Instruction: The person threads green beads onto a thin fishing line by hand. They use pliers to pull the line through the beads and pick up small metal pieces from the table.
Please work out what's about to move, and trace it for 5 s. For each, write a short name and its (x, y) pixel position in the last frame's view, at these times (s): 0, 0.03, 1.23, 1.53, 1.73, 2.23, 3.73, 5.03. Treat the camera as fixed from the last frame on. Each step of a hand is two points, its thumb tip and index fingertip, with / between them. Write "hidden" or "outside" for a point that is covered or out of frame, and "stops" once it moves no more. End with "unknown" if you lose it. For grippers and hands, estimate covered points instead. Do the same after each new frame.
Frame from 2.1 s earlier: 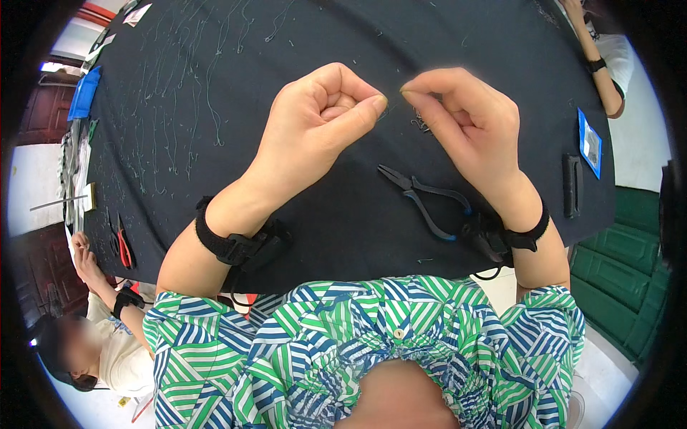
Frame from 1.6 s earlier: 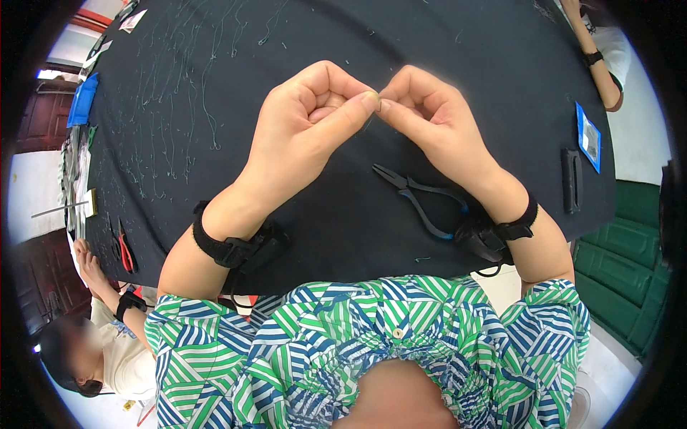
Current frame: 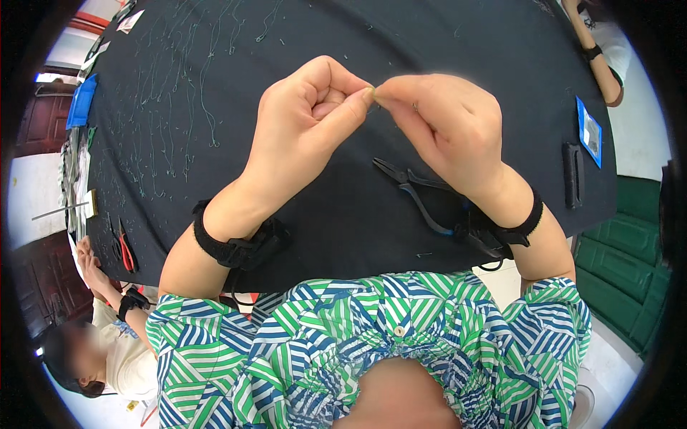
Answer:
thin green fishing line: (374, 94) (375, 95) (377, 98) (392, 106) (385, 97) (375, 100) (374, 87) (374, 87)
left hand: (369, 94)/(360, 98) (370, 96)/(361, 101) (370, 102)/(364, 99) (370, 115)/(370, 108) (367, 107)/(366, 100) (367, 89)/(366, 88) (365, 92)/(368, 93) (363, 90)/(361, 91)
right hand: (386, 102)/(389, 97) (387, 101)/(390, 95) (387, 113)/(391, 102) (397, 85)/(394, 77) (387, 98)/(383, 95) (381, 125)/(385, 120) (382, 90)/(382, 93) (388, 87)/(388, 90)

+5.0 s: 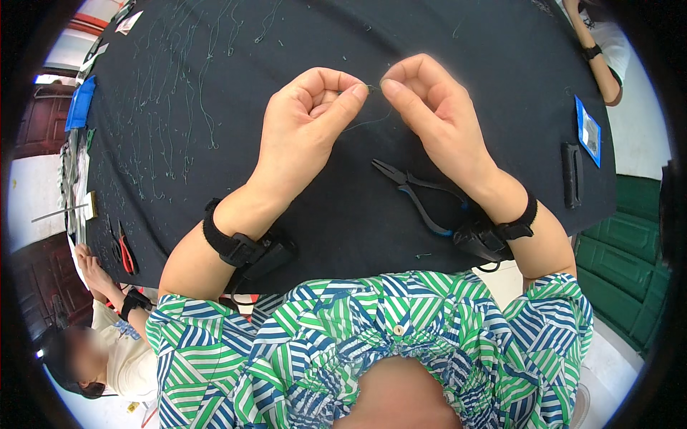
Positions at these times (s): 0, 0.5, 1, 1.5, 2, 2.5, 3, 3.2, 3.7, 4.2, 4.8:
thin green fishing line: (374, 88) (371, 96) (378, 101) (379, 101) (372, 100) (373, 107) (366, 106) (370, 106) (374, 107) (362, 117) (385, 67)
left hand: (362, 90)/(360, 92) (361, 91)/(358, 93) (369, 107)/(364, 105) (370, 105)/(364, 104) (366, 97)/(362, 99) (366, 105)/(360, 105) (357, 86)/(355, 88) (353, 86)/(358, 90) (361, 100)/(372, 102) (355, 89)/(362, 90) unknown
right hand: (388, 87)/(388, 90) (387, 109)/(391, 103) (390, 96)/(393, 88) (388, 95)/(389, 92) (381, 116)/(386, 114) (383, 125)/(389, 120) (388, 128)/(391, 123) (389, 117)/(390, 112) (381, 114)/(383, 108) (377, 127)/(384, 121) (425, 58)/(421, 60)

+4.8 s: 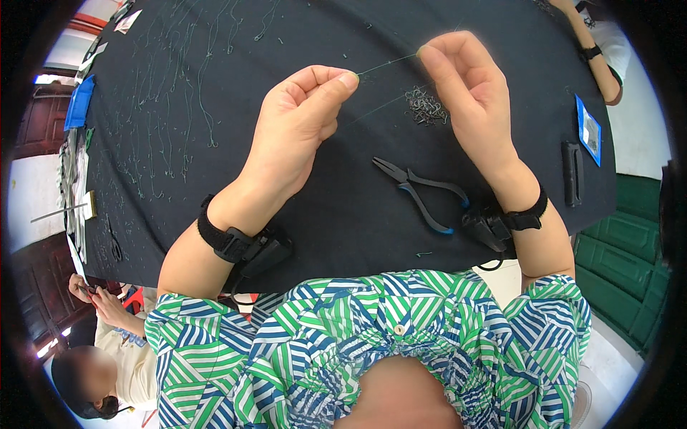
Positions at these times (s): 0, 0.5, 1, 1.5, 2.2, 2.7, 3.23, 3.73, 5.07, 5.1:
thin green fishing line: (386, 64) (395, 62) (378, 118) (382, 113) (382, 115) (385, 117) (386, 118) (385, 116) (351, 165) (352, 165)
right hand: (426, 56)/(422, 58) (472, 35)/(449, 41) (434, 62)/(439, 41) (391, 116)/(389, 105) (399, 108)/(403, 101) (403, 106)/(405, 102) (403, 111)/(407, 104) (404, 111)/(411, 105) (377, 180)/(386, 172) (378, 181)/(386, 172)

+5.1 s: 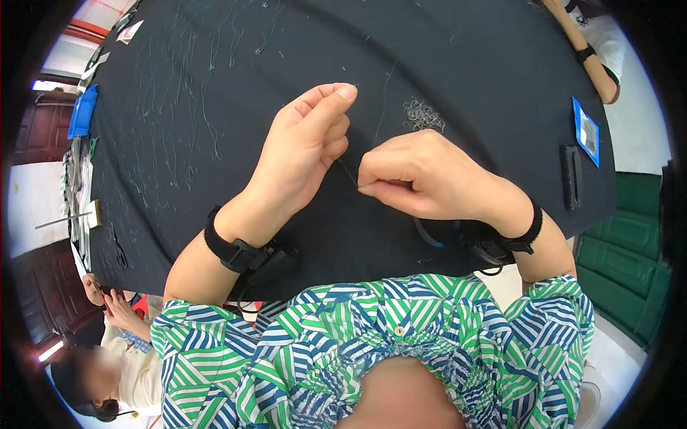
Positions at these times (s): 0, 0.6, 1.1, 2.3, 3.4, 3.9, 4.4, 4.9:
thin green fishing line: (352, 176) (352, 168) (381, 116) (384, 113) (409, 126) (388, 142) (386, 135) (390, 135)
left hand: (351, 88)/(343, 107) (358, 100)/(363, 103) (376, 117)/(379, 119) (372, 115)/(372, 119) (375, 115)/(378, 118) (371, 110)/(373, 115) (362, 113)/(366, 120) (365, 113)/(368, 117)
right hand: (377, 191)/(385, 182) (377, 178)/(387, 160) (396, 131)/(398, 114) (408, 121)/(412, 115) (497, 85)/(493, 90) (572, 50)/(564, 78) (480, 62)/(481, 65) (484, 104)/(485, 97)

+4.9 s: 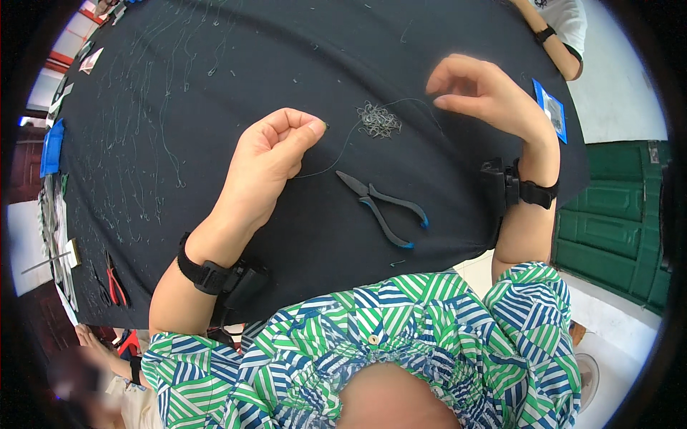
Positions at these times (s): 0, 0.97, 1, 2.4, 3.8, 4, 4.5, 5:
thin green fishing line: (346, 144) (340, 152) (339, 152) (357, 144) (361, 147) (358, 148) (351, 144) (355, 142)
left hand: (318, 125)/(322, 128) (327, 131)/(332, 135) (329, 132)/(334, 136) (344, 152)/(342, 154) (350, 157)/(344, 158) (345, 157)/(339, 159) (338, 151)/(336, 152) (337, 141)/(339, 140)
right hand: (440, 99)/(441, 92) (400, 84)/(376, 85) (384, 108)/(361, 109) (369, 133)/(373, 128) (379, 144)/(383, 138) (380, 148)/(382, 142) (365, 141)/(366, 132) (374, 118)/(380, 115)

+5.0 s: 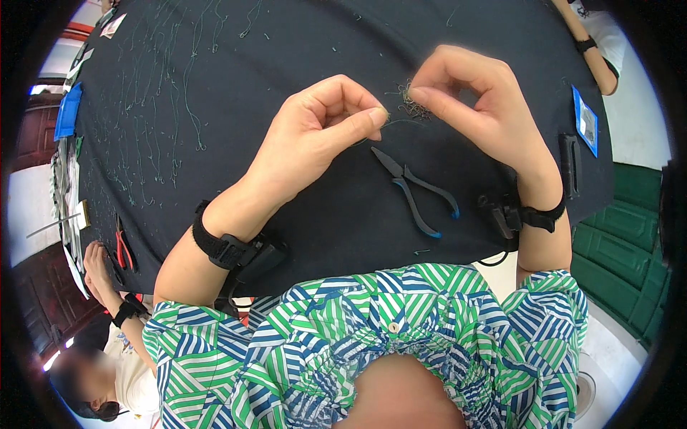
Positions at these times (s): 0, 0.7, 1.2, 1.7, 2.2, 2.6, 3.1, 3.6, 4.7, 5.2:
right hand: (420, 98)/(426, 95) (413, 113)/(416, 110) (409, 110)/(411, 108) (412, 118)/(418, 117) (411, 110)/(413, 109) (411, 120)/(416, 121) (408, 113)/(412, 97) (395, 134)/(406, 120) (400, 126)/(400, 107) (401, 124)/(398, 101)

